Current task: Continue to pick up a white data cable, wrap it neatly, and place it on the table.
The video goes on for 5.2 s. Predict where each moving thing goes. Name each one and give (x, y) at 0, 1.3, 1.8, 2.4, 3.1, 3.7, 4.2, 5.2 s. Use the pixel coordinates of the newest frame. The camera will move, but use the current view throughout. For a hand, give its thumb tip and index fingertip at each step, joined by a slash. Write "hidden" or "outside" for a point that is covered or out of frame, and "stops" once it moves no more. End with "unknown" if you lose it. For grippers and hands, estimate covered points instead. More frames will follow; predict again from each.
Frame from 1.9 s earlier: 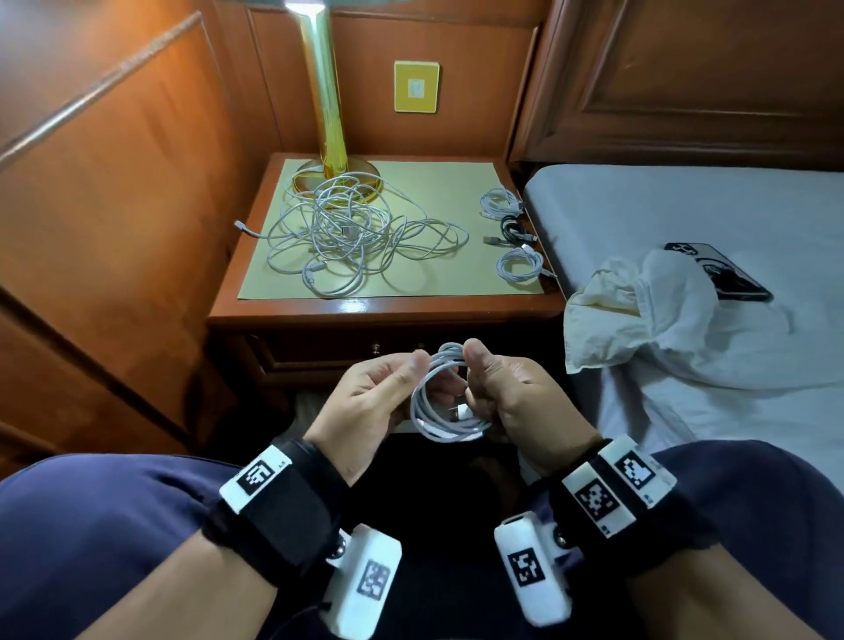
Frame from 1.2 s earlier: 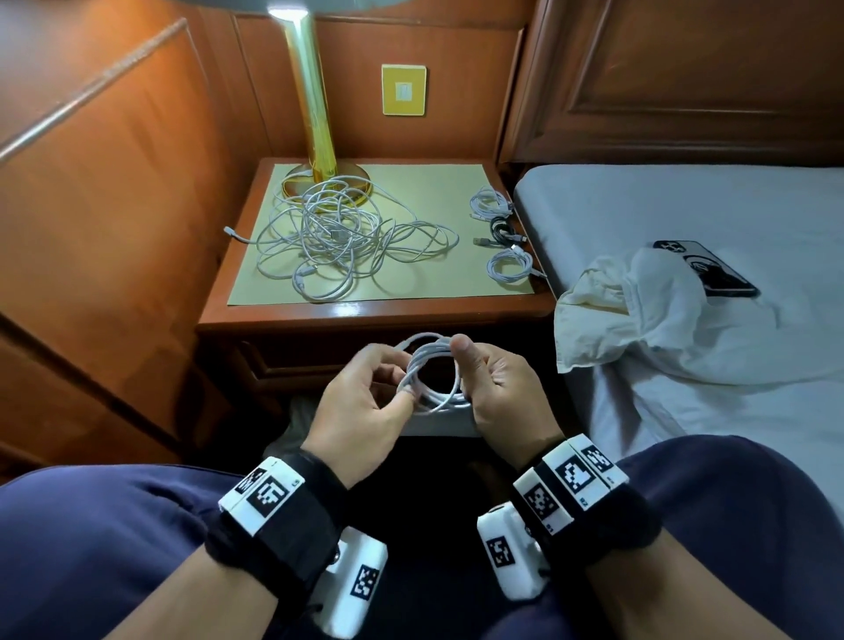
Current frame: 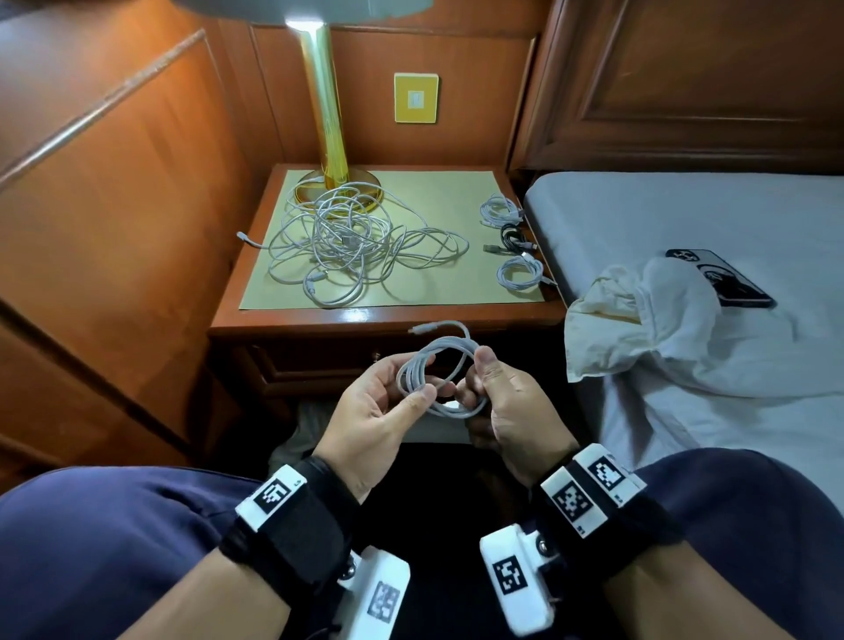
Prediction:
white data cable: (442, 373) (444, 349) (433, 360) (437, 368) (435, 294) (482, 179) (522, 202) (522, 234)
left hand: (429, 389)/(429, 359) (428, 388)/(411, 380) (426, 381)/(418, 358) (422, 373)/(430, 359) (423, 331)/(404, 286) (469, 213)/(464, 211) (500, 235)/(501, 241) (518, 251)/(519, 261)
right hand: (485, 343)/(479, 388) (477, 332)/(454, 347) (460, 349)/(452, 334) (463, 352)/(454, 368) (460, 289)/(453, 307) (501, 183)/(491, 203) (536, 211)/(524, 225) (539, 240)/(536, 246)

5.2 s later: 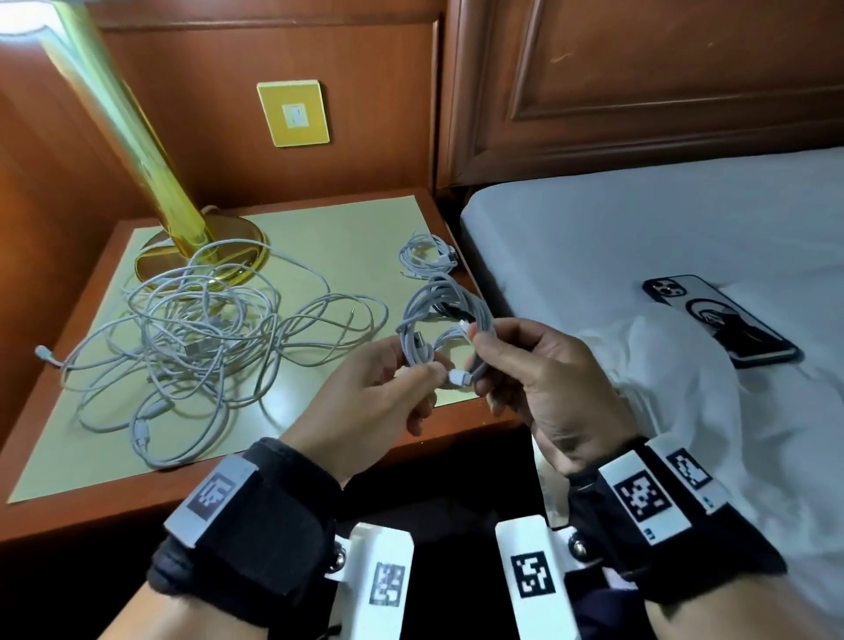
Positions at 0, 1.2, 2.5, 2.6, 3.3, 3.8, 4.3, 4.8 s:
white data cable: (446, 333) (469, 334) (460, 307) (471, 304) (466, 301) (466, 302) (442, 296) (445, 292)
left hand: (441, 368)/(447, 376) (461, 381)/(449, 287) (449, 362)/(424, 322) (458, 375)/(439, 334) (453, 355)/(443, 330) (457, 333)/(450, 314) (429, 329)/(433, 319) (436, 329)/(437, 308)
right hand: (473, 336)/(470, 348) (482, 350)/(484, 356) (484, 316)/(480, 329) (494, 310)/(490, 322) (485, 321)/(479, 330) (477, 324)/(470, 339) (474, 329)/(473, 302) (481, 322)/(490, 337)

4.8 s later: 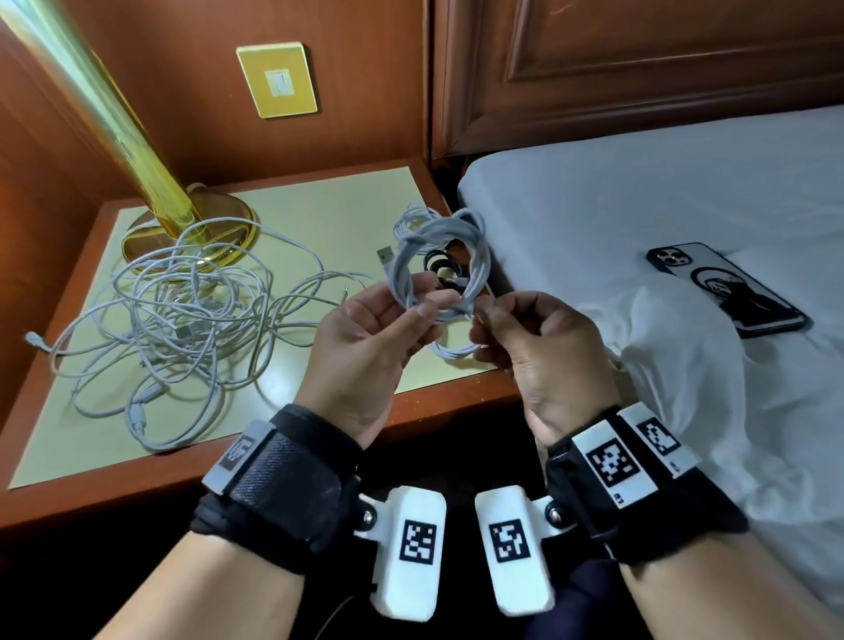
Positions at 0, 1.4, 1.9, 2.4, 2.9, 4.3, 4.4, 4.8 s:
white data cable: (439, 265) (447, 316) (404, 307) (436, 307) (461, 344) (439, 345) (436, 341) (440, 329)
left hand: (429, 304)/(431, 283) (456, 336)/(435, 310) (385, 287)/(413, 286) (426, 306)/(442, 284) (449, 308)/(456, 299) (428, 303)/(447, 302) (420, 298)/(437, 303) (407, 296)/(424, 303)
right hand: (478, 297)/(487, 312) (466, 318)/(475, 320) (465, 304)/(471, 308) (487, 293)/(495, 307) (491, 297)/(494, 293) (461, 320)/(462, 289) (460, 322)/(462, 273) (447, 327)/(478, 246)

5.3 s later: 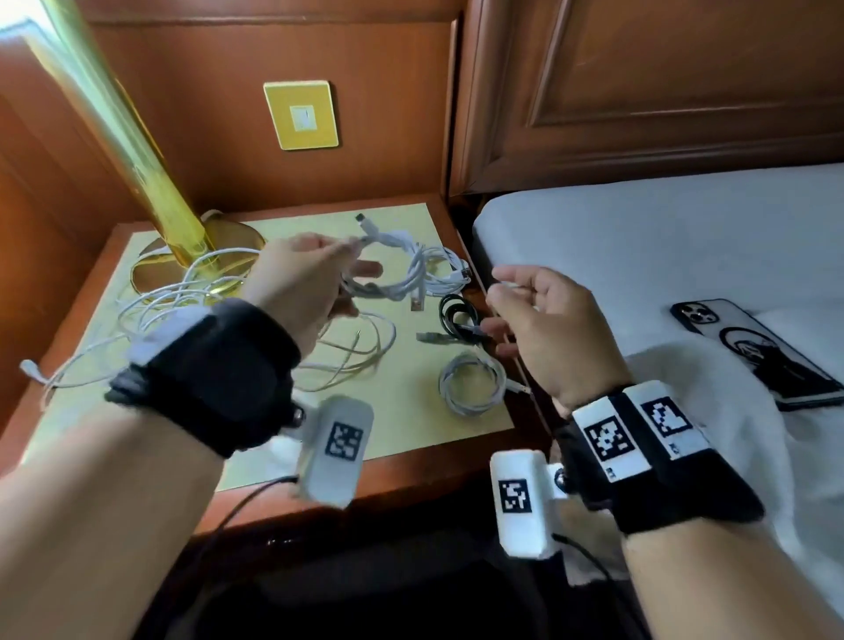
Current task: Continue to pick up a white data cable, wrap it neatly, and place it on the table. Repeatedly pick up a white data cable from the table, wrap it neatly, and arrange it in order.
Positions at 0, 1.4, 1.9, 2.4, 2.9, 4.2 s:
white data cable: (386, 264) (415, 220) stops
white data cable: hidden hidden hidden hidden outside (40, 430)
left hand: (358, 240)/(366, 253) (140, 374)/(162, 377) (12, 534)/(25, 531) (80, 439)/(92, 407) outside (14, 544)/(25, 545)
right hand: (492, 286)/(490, 270) (318, 358)/(318, 356) (151, 535)/(167, 525) (139, 392)/(227, 351) (163, 414)/(212, 333) (76, 418)/(133, 444)

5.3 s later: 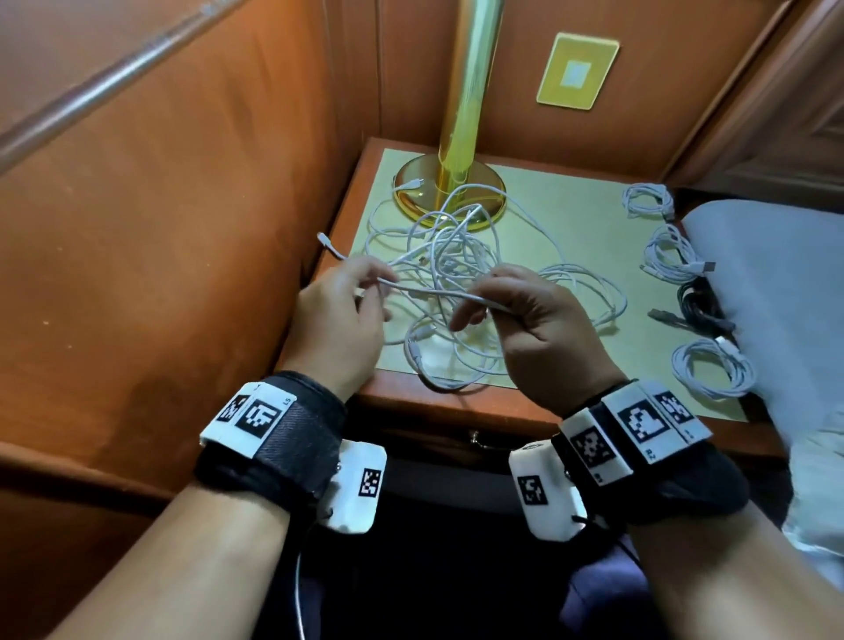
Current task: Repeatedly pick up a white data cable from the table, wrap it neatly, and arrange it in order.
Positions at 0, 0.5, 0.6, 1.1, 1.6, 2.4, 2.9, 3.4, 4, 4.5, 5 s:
white data cable: (440, 290) (436, 241) (431, 257) (445, 318) (475, 306) (474, 322) (485, 320) (457, 330) (454, 325) (439, 290) (475, 271)
left hand: (373, 281)/(394, 283) (313, 223)/(328, 231) (329, 222)/(342, 225) (411, 269)/(409, 253) (454, 315)/(464, 310) (438, 280)/(424, 250) (435, 292)/(441, 253) (416, 302)/(455, 294) (425, 274)/(444, 269) (367, 234)/(397, 228) (387, 237)/(397, 247)
right hand: (495, 310)/(454, 322) (502, 280)/(509, 303) (468, 315)/(480, 312) (465, 280)/(482, 228) (517, 253)/(500, 239) (539, 284)/(524, 316) (568, 242)/(549, 233) (518, 320)/(486, 335) (471, 280)/(476, 237) (507, 251)/(557, 208) (607, 197)/(590, 194)

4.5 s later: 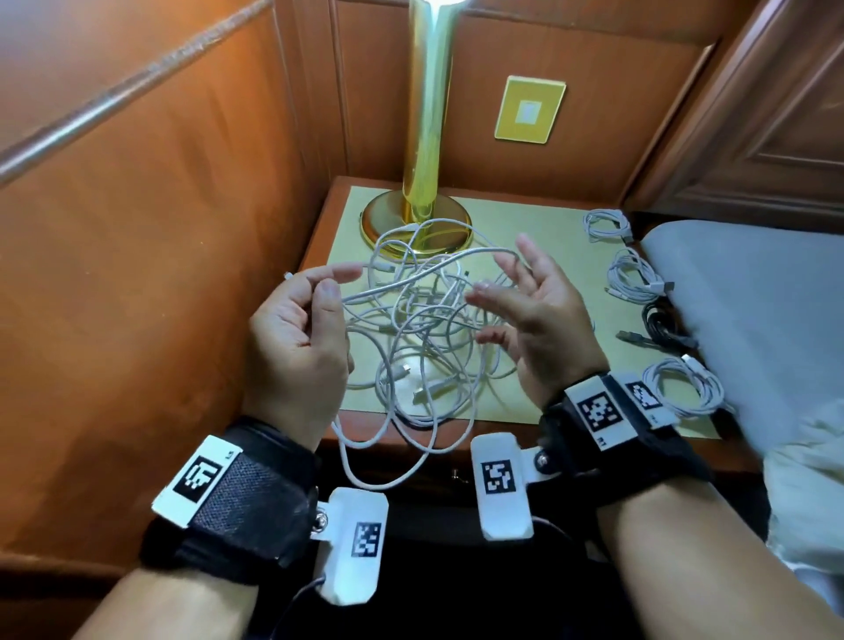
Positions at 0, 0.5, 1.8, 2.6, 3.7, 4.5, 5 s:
white data cable: (404, 330) (438, 309) (363, 334) (486, 261) (487, 242) (434, 282) (430, 286)
left hand: (325, 279)/(357, 270) (347, 279)/(360, 288) (287, 255)/(261, 289) (450, 370)/(459, 352) (332, 293)/(335, 291) (246, 274)/(278, 285) (290, 338)/(316, 310)
right hand: (470, 286)/(518, 240) (562, 229)/(545, 227) (374, 467)/(388, 371) (552, 229)/(536, 304) (531, 255)/(506, 256) (469, 287)/(510, 351) (460, 292)/(454, 340)

